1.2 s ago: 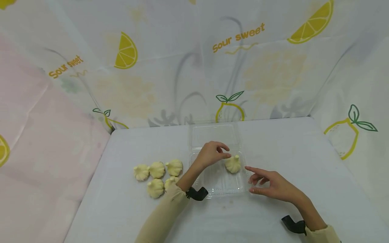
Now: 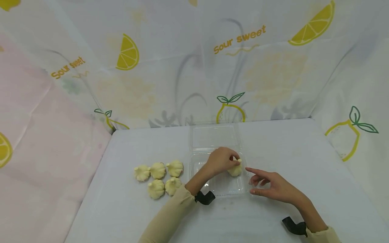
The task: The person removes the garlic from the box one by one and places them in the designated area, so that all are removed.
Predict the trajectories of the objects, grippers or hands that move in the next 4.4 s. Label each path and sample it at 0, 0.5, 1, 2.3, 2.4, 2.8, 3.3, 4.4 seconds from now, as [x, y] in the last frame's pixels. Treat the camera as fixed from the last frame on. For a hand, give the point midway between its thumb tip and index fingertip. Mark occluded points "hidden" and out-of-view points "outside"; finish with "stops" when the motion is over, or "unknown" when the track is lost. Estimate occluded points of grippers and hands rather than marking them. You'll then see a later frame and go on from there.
pale yellow garlic bulb: [235, 169] [233, 169] [225, 168] [199, 158] [196, 158] [184, 161] [172, 165] [142, 177]
left hand: [235, 163] [233, 164] [225, 161] [194, 153] [191, 153] [178, 156] [161, 160] [131, 172]

